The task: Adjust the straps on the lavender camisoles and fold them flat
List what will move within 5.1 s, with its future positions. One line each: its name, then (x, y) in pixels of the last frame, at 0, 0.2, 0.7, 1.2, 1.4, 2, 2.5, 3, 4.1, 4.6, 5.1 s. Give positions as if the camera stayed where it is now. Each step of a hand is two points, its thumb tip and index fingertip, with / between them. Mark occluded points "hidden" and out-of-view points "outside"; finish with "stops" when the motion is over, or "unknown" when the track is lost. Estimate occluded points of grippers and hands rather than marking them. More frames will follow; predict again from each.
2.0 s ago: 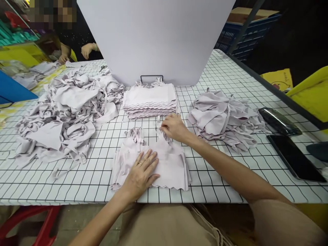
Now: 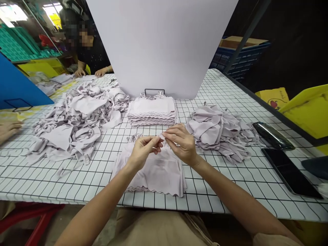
small stack of lavender camisoles: (153, 173) (152, 172) (151, 172) (151, 171) (150, 171) (148, 171) (147, 170) (147, 170) (149, 171) (148, 171) (147, 173)
left hand: (162, 137)/(163, 141) (161, 138)/(162, 145) (161, 141)/(162, 144) (163, 145)/(162, 146) (162, 159)/(160, 155) (162, 163)/(159, 164) (162, 162)/(161, 165) (162, 162)/(161, 166) (135, 181)/(131, 161) (118, 162)/(117, 162) (117, 168)/(118, 164)
right hand: (166, 137)/(160, 137) (166, 139)/(159, 140) (167, 142)/(159, 144) (161, 145)/(157, 144) (164, 146)/(164, 148) (163, 156)/(163, 160) (161, 159)/(162, 162) (162, 158)/(162, 163) (173, 196)/(170, 169) (177, 172)/(185, 172) (173, 169)/(171, 157)

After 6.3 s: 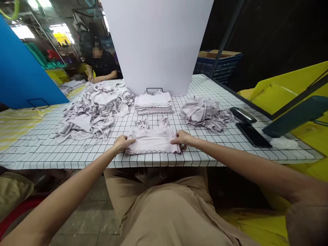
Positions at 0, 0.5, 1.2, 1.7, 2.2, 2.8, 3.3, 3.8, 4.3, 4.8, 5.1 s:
small stack of lavender camisoles: (153, 141) (153, 141) (151, 78) (153, 100) (153, 100) (155, 92) stops
lavender scalloped camisole: hidden hidden hidden hidden hidden (210, 94) (176, 116) (158, 136) (164, 126) (156, 137) (158, 135)
left hand: (137, 141)/(130, 142) (137, 137)/(135, 137) (135, 75)/(135, 77) (141, 97)/(136, 94) (148, 98)/(144, 92) (176, 105)/(173, 105) (168, 112)/(165, 117) (150, 138)/(149, 133) (146, 114)/(142, 122) (143, 127)/(141, 126) (169, 148)/(166, 148)
right hand: (169, 144)/(174, 140) (168, 138)/(170, 136) (167, 75)/(167, 74) (166, 94)/(169, 92) (165, 94)/(167, 88) (213, 63)/(209, 71) (168, 72)/(167, 64) (168, 140)/(169, 138) (173, 107)/(176, 111) (166, 137)/(169, 135) (171, 136)/(173, 139)

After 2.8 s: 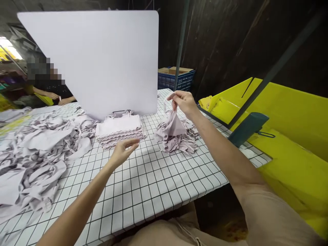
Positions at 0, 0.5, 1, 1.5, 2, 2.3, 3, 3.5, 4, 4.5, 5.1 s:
lavender scalloped camisole: (173, 126) (142, 159) (129, 180) (127, 181) (125, 185) (127, 181) (125, 185) (96, 202) (90, 176) (94, 164) (94, 155)
left hand: (140, 143)/(140, 138) (133, 153)/(132, 157) (117, 188)/(117, 178) (99, 171)/(96, 180) (105, 176)/(103, 174) (142, 199)/(139, 199) (146, 203)/(146, 203) (109, 154)/(108, 159) (105, 140)/(100, 144) (82, 153)/(84, 152) (51, 159)/(54, 155)
right hand: (168, 95)/(167, 103) (120, 112)/(119, 100) (141, 182)/(142, 179) (135, 152)/(142, 150) (137, 181)/(142, 176) (143, 180)/(146, 184) (143, 180)/(145, 181) (110, 169)/(114, 167) (96, 175)/(96, 165) (117, 162)/(114, 154) (133, 142)/(140, 143)

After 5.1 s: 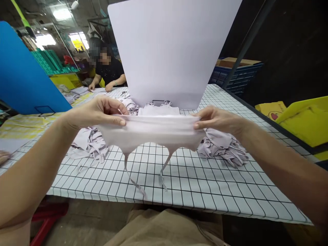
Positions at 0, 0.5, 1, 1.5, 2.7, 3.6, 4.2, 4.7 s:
lavender scalloped camisole: (154, 132) (160, 97) (163, 170) (165, 175) (162, 171) (159, 172) (158, 173) (157, 174)
left hand: (127, 124)/(124, 122) (126, 99)/(123, 95) (137, 183)/(144, 183) (149, 139)/(146, 139) (149, 140)/(149, 142) (151, 164)/(148, 160) (152, 163)/(151, 164) (152, 163)/(151, 165)
right hand: (192, 130)/(194, 133) (194, 98)/(196, 96) (194, 187)/(187, 184) (151, 135)/(152, 138) (149, 139)/(146, 140) (154, 152)/(154, 155) (151, 158)/(152, 161) (152, 158)/(153, 163)

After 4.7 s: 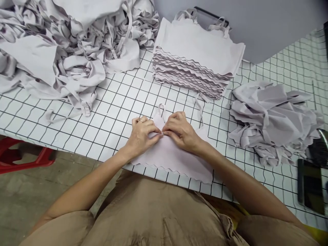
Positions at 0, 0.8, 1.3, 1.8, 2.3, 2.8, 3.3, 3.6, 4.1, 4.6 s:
lavender scalloped camisole: (167, 152) (178, 153) (179, 157) (180, 153) (177, 151) (187, 158) (181, 154) (187, 158) (190, 160) (193, 161)
left hand: (161, 135)/(160, 136) (160, 130)/(156, 128) (169, 116)/(160, 118) (177, 106)/(171, 104) (189, 98)/(178, 103) (216, 113)/(206, 117) (200, 123)/(196, 123) (220, 115)/(216, 117) (219, 121)/(211, 127) (228, 128)/(213, 120)
right hand: (165, 130)/(164, 136) (163, 102)/(158, 104) (170, 148)/(161, 137) (163, 176)/(153, 149) (202, 99)/(201, 101) (223, 122)/(213, 121) (219, 122)/(209, 122) (227, 115)/(222, 116) (234, 112)/(230, 113) (214, 124)/(207, 118)

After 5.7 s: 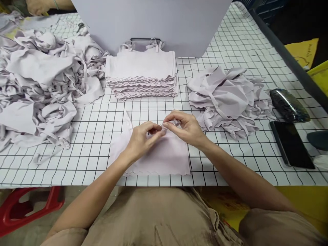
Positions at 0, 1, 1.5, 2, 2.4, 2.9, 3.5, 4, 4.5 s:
left hand: (164, 133)/(163, 133) (162, 143)/(160, 144) (162, 143)/(159, 144) (162, 144)/(159, 145) (162, 143)/(159, 145) (162, 143)/(158, 145) (159, 143)/(160, 147) stops
right hand: (164, 124)/(164, 127) (166, 138)/(167, 143) (164, 138)/(166, 142) (164, 139)/(165, 143) (165, 138)/(167, 143) (162, 139)/(164, 143) (169, 143)/(168, 149) (170, 145)/(168, 151) (167, 84)/(171, 87)

